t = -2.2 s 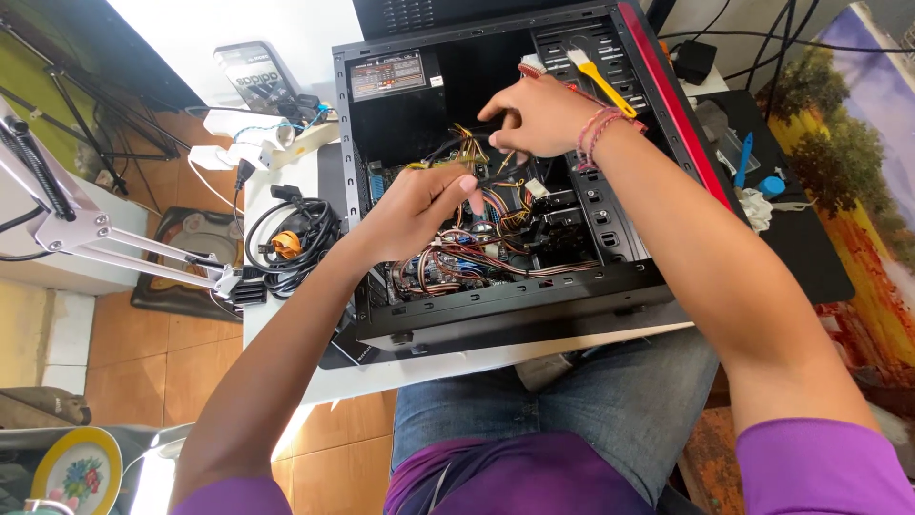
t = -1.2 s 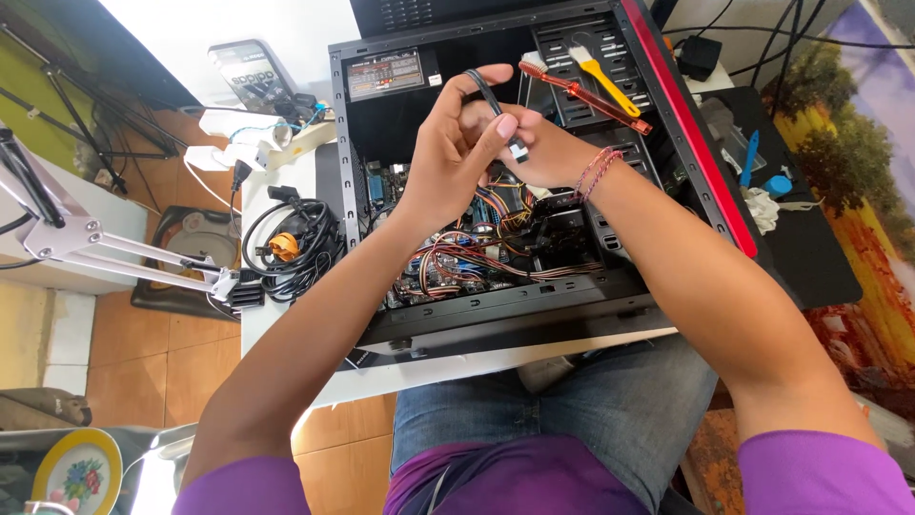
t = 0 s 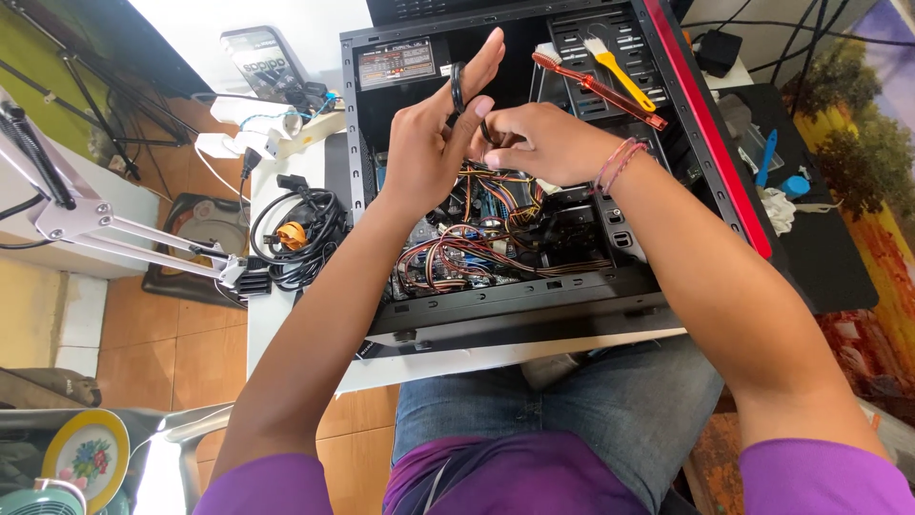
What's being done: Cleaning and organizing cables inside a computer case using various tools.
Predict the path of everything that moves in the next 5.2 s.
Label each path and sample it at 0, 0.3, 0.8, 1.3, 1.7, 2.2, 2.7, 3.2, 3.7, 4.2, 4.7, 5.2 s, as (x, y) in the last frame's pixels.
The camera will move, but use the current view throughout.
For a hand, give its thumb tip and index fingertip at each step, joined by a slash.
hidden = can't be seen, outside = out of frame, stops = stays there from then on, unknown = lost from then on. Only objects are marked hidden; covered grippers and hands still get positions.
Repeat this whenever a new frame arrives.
black SATA cable: (462, 100) (451, 62) (450, 88) (467, 103) (497, 136) (500, 137) (485, 100) (464, 83) (481, 106) (451, 96) (423, 73) (454, 93)
left hand: (489, 98)/(487, 43) (484, 96)/(485, 37) (474, 80)/(473, 27) (482, 100)/(472, 103) (497, 157)/(501, 166) (508, 160)/(518, 184) (500, 130)/(529, 140) (480, 97)/(512, 130) (488, 113)/(515, 144) (475, 96)/(505, 71) (442, 76)/(460, 40) (481, 97)/(492, 84)
right hand: (488, 161)/(487, 154) (514, 72)/(523, 60) (498, 106)/(494, 111) (492, 133)/(499, 119) (509, 140)/(515, 133) (513, 149)/(548, 106) (502, 89)/(492, 69) (522, 71)/(539, 30) (500, 93)/(492, 86) (490, 150)/(485, 140) (487, 106)/(479, 106) (497, 150)/(522, 128)

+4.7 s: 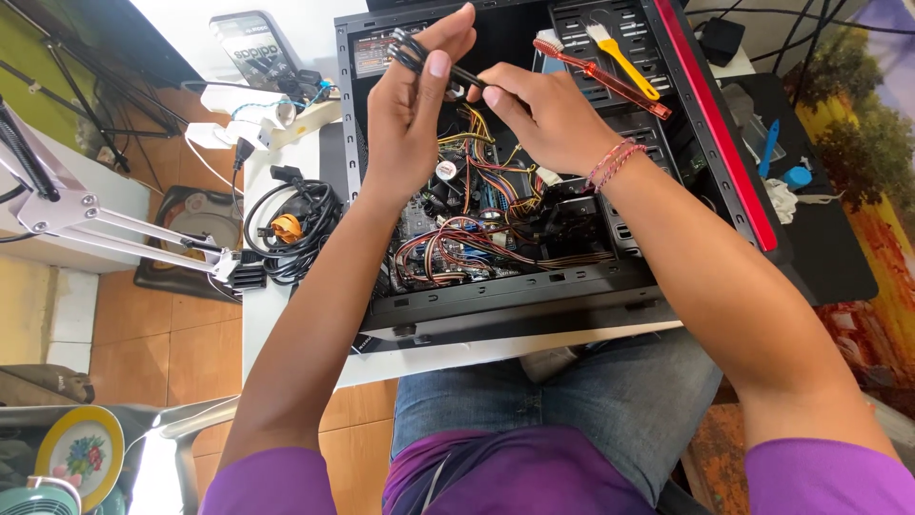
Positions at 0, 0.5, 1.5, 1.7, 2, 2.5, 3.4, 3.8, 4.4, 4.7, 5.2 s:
black SATA cable: (420, 60) (453, 82) (492, 112) (479, 93) (455, 69) (467, 79) (452, 76) (449, 75) (466, 88) (481, 106) (490, 134)
left hand: (440, 62)/(459, 25) (480, 85)/(492, 73) (493, 121)/(497, 150) (487, 100)/(514, 114) (471, 78)/(502, 52) (490, 93)/(491, 38) (463, 79)/(485, 60) (461, 76)/(479, 57) (479, 98)/(497, 98) (493, 108)/(511, 121) (485, 115)/(511, 135)
right hand: (486, 95)/(478, 95) (497, 140)/(522, 117) (514, 109)/(528, 96) (502, 87)/(517, 128) (504, 116)/(502, 127) (492, 150)/(495, 139) (488, 139)/(510, 139) (499, 130)/(492, 106) (478, 113)/(501, 93) (483, 121)/(502, 72) (479, 105)/(482, 115)

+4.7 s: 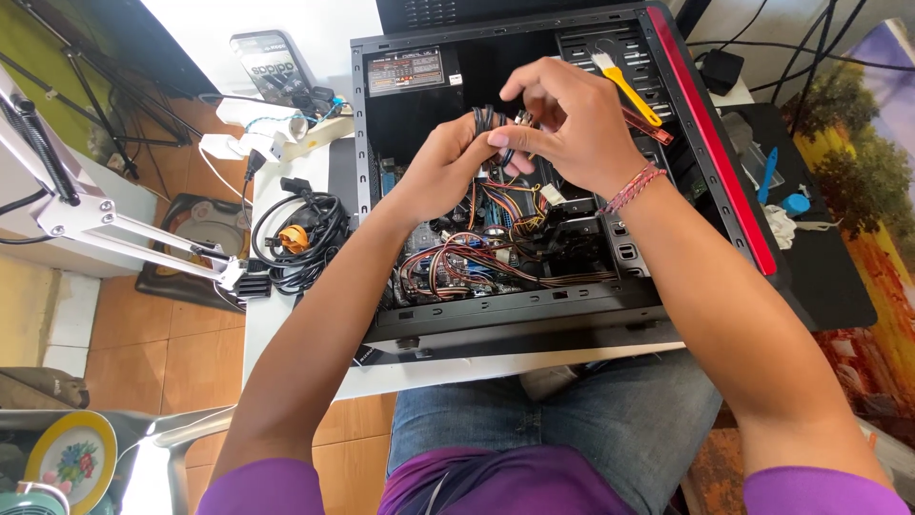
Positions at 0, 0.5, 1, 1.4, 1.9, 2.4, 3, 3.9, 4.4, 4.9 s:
black SATA cable: (490, 126) (498, 153) (500, 138) (509, 125) (530, 134) (518, 144) (502, 139) (505, 128) stops
left hand: (502, 129)/(518, 141) (494, 135)/(519, 154) (500, 121)/(526, 121) (468, 111)/(504, 108) (507, 142)/(512, 110) (518, 162)/(507, 110) (509, 152)/(494, 109) (475, 124)/(495, 106) (489, 126)/(505, 112) (486, 119)/(500, 128)
right hand: (492, 141)/(511, 95) (489, 126)/(490, 135) (496, 96)/(515, 115) (512, 75)/(526, 107) (531, 73)/(543, 111) (511, 92)/(516, 132) (500, 105)/(512, 122) (502, 105)/(515, 99) (510, 95)/(519, 100) (507, 97)/(539, 87)

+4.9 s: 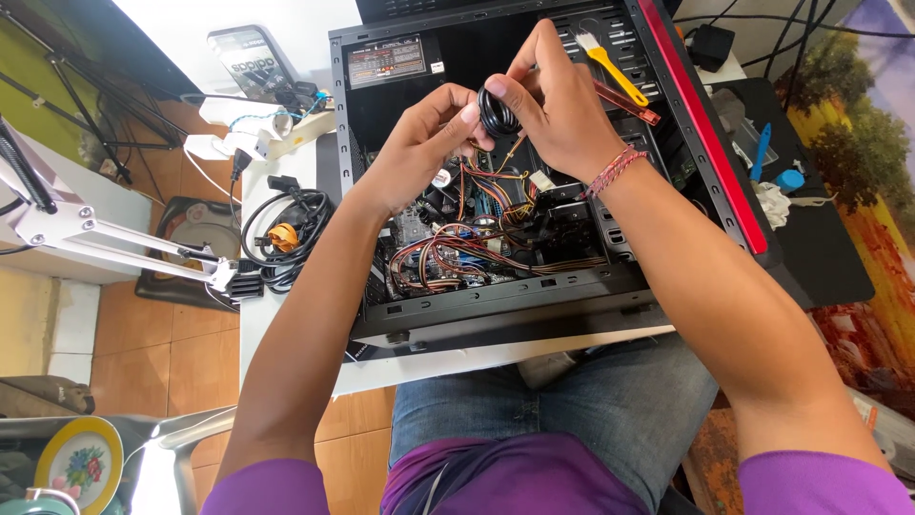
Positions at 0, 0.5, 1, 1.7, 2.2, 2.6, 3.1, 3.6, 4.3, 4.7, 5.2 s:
black SATA cable: (496, 112) (478, 94) (463, 98) (457, 97) (458, 102) (454, 100) (454, 98) (455, 96) (483, 89) stops
left hand: (470, 106)/(486, 115) (444, 83)/(463, 90) (469, 98)/(479, 85) (465, 95)/(472, 79) (473, 113)/(468, 100) (469, 105)/(462, 102) (466, 102)/(465, 93) (469, 103)/(468, 92) (461, 96)/(473, 89) (459, 94)/(473, 79) (478, 108)/(480, 81)
right hand: (491, 83)/(524, 71) (501, 83)/(513, 72) (489, 95)/(501, 82) (490, 85)/(494, 77) (489, 94)/(496, 87) (485, 95)/(496, 86) (480, 98)/(495, 96) (470, 127)/(496, 95) (494, 97)/(502, 84) (499, 95)/(498, 78) (503, 90)/(499, 82)

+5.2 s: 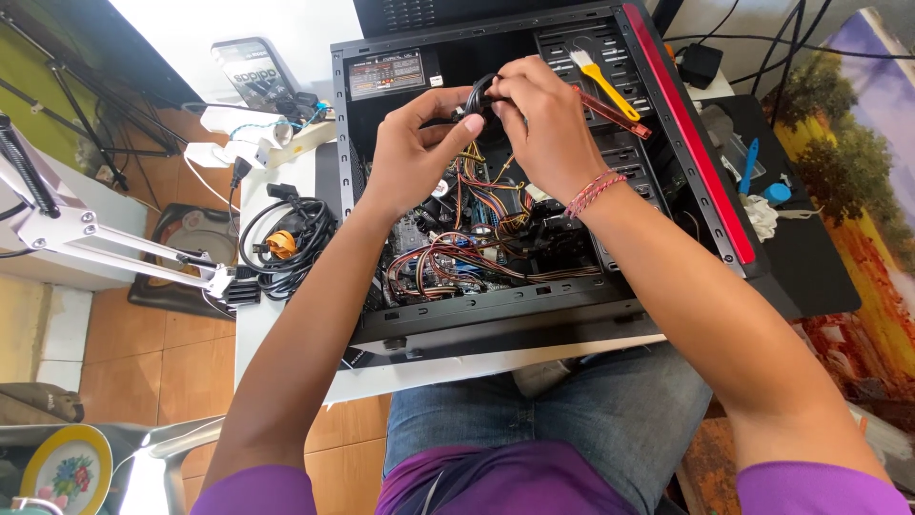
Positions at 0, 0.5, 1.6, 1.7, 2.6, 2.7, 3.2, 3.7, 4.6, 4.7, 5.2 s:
black SATA cable: (482, 97) (479, 102) (476, 115) (475, 118) (477, 124) (479, 126) (480, 126) (470, 116) (481, 107) (481, 108) (487, 100)
left hand: (475, 120)/(477, 95) (478, 123)/(473, 105) (475, 123)/(460, 112) (476, 127)/(464, 114) (477, 132)/(481, 123) (478, 137)/(483, 126) (480, 137)/(487, 123) (467, 119)/(481, 105) (467, 119)/(481, 105) (467, 119)/(479, 106) (478, 131)/(485, 95)
right hand: (499, 103)/(495, 95) (499, 105)/(498, 98) (500, 118)/(482, 108) (501, 120)/(484, 113) (492, 108)/(485, 103) (494, 111)/(485, 107) (490, 108)/(494, 95) (481, 114)/(476, 88) (492, 100)/(498, 86) (489, 104)/(497, 87) (489, 100)/(499, 80)

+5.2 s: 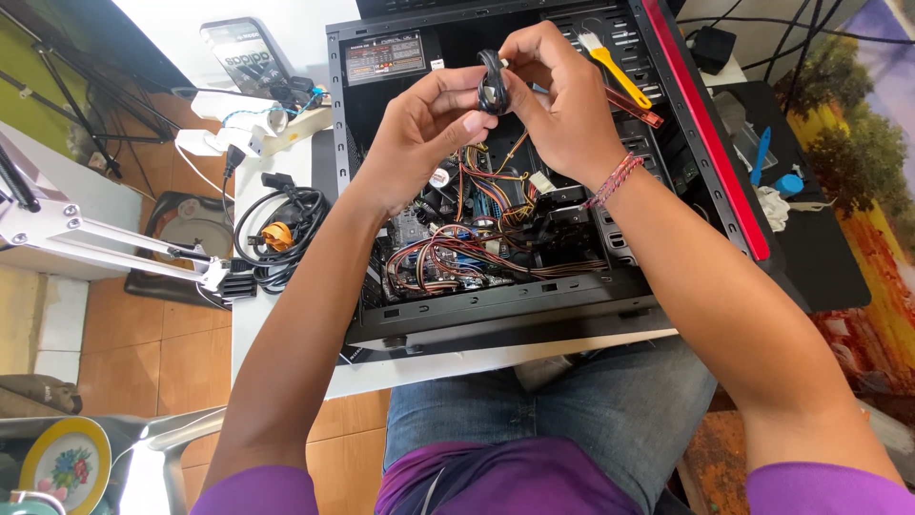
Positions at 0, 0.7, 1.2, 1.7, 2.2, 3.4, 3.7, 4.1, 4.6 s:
black SATA cable: (492, 83) (484, 96) (485, 96) (483, 99) (488, 103) (490, 99) (495, 99) (492, 110) (496, 125)
left hand: (482, 116)/(489, 78) (466, 114)/(465, 93) (466, 118)/(467, 85) (466, 120)/(466, 86) (474, 122)/(475, 98) (444, 116)/(458, 110) (448, 110)/(464, 109) (476, 118)/(467, 119) (470, 118)/(476, 133)
right hand: (494, 82)/(504, 62) (482, 89)/(496, 78) (489, 89)/(507, 82) (490, 96)/(507, 89) (496, 96)/(514, 91) (513, 99)/(537, 90) (515, 100)/(540, 93) (518, 111)/(533, 112) (523, 126)/(538, 121)

